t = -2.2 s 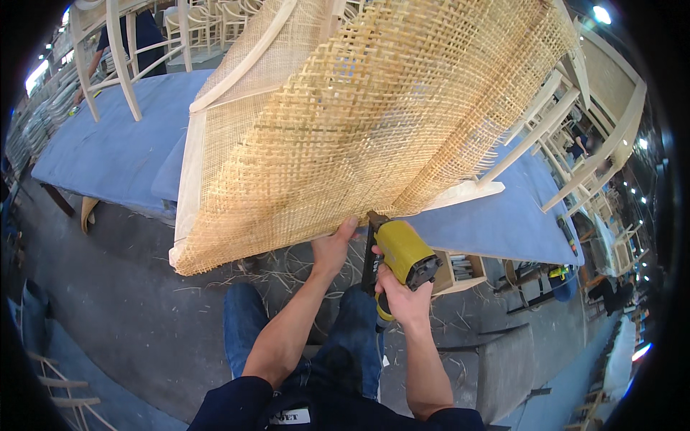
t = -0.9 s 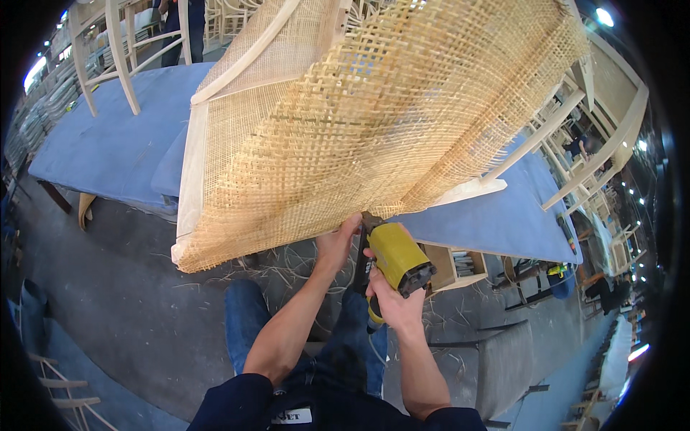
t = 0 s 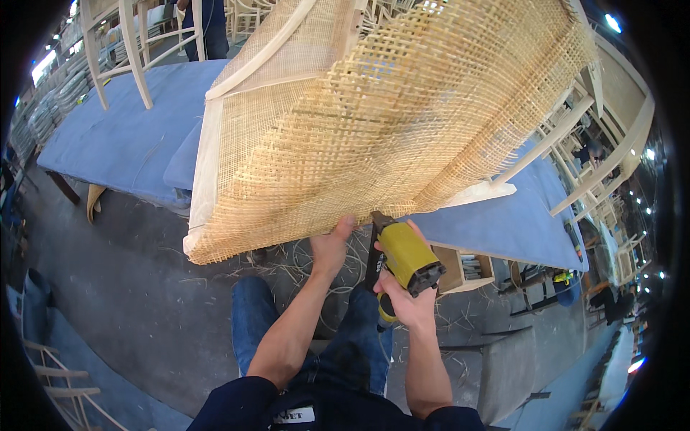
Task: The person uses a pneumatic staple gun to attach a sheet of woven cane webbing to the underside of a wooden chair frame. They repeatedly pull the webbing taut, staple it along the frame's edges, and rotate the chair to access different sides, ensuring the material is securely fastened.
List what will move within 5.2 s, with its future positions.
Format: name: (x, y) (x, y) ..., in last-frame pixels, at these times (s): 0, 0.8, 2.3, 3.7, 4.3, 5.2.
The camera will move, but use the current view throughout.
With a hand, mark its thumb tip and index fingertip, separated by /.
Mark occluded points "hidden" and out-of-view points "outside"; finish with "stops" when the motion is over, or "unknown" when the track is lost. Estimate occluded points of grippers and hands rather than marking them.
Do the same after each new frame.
yellow pneumatic staple gun: (405, 258) (403, 263) (380, 259) (370, 260) (371, 279) (368, 276)
woven cane webbing sheet: (397, 129) (395, 142) (397, 137) (391, 139) (394, 145) (396, 153)
left hand: (349, 214)/(344, 204) (353, 222)/(345, 209) (350, 218)/(344, 208) (330, 218)/(320, 204) (316, 234)/(309, 216) (313, 232)/(296, 212)
right hand: (382, 273)/(406, 223) (380, 276)/(406, 228) (359, 276)/(383, 224) (345, 279)/(368, 226) (349, 296)/(372, 242) (346, 294)/(370, 239)

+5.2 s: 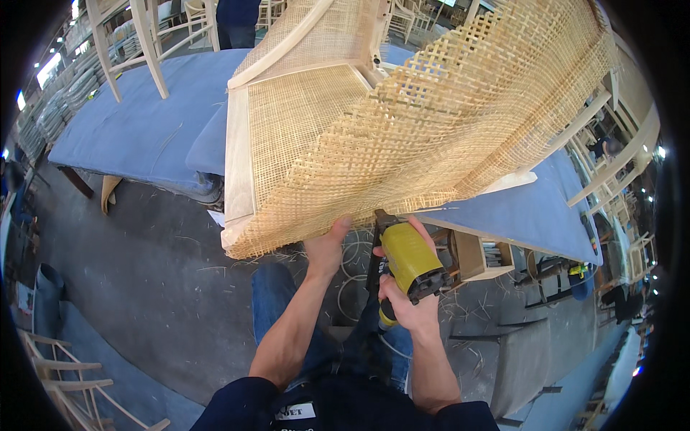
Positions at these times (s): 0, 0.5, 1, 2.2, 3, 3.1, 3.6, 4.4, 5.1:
yellow pneumatic staple gun: (408, 259) (402, 259) (398, 263) (378, 266) (369, 268) (366, 270) (361, 265) (368, 284) (366, 285)
woven cane webbing sheet: (429, 138) (427, 141) (428, 146) (426, 141) (421, 148) (422, 142) (421, 139) (419, 153) (423, 165)
left hand: (347, 216)/(328, 196) (348, 214)/(338, 201) (350, 215)/(339, 201) (327, 219)/(316, 204) (331, 223)/(320, 207) (329, 218)/(318, 204) (315, 219)/(306, 205) (302, 246)/(286, 217) (318, 239)/(308, 223)
right hand: (386, 277)/(408, 222) (380, 278)/(400, 222) (375, 281)/(397, 225) (358, 283)/(381, 223) (345, 288)/(369, 228) (342, 290)/(368, 229) (338, 283)/(361, 223) (349, 300)/(371, 244) (343, 301)/(366, 243)

